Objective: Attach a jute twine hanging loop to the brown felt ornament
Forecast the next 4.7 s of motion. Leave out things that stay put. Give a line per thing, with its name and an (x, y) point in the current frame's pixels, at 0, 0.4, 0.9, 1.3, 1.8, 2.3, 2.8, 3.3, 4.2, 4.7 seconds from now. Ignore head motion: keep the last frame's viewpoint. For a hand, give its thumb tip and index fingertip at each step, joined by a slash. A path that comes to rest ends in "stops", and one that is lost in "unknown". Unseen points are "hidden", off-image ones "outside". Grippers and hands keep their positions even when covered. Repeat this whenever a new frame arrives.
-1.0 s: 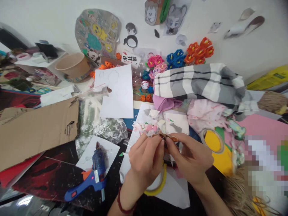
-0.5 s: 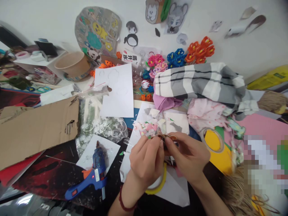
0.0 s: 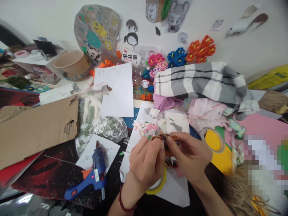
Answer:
left hand: (160, 145)/(165, 146) (159, 144)/(165, 143) (160, 144)/(166, 146) (159, 143)/(163, 139) (162, 142)/(165, 137) (160, 146)/(166, 146) (162, 145)/(168, 145) (157, 145)/(167, 145) (155, 146)/(161, 153) (158, 136)/(163, 137)
right hand: (167, 137)/(167, 140) (167, 137)/(166, 140) (167, 139)/(164, 139) (166, 139)/(162, 139) (167, 139)/(162, 140) (167, 138)/(163, 138) (167, 138)/(164, 139) (167, 140)/(163, 138) (168, 144)/(161, 142) (165, 134)/(162, 132)

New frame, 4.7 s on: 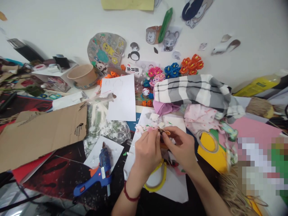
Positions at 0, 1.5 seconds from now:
brown felt ornament: (163, 136) (169, 134)
left hand: (157, 135)/(161, 136) (164, 133)/(167, 134)
right hand: (163, 134)/(161, 132) (169, 132)/(167, 131)

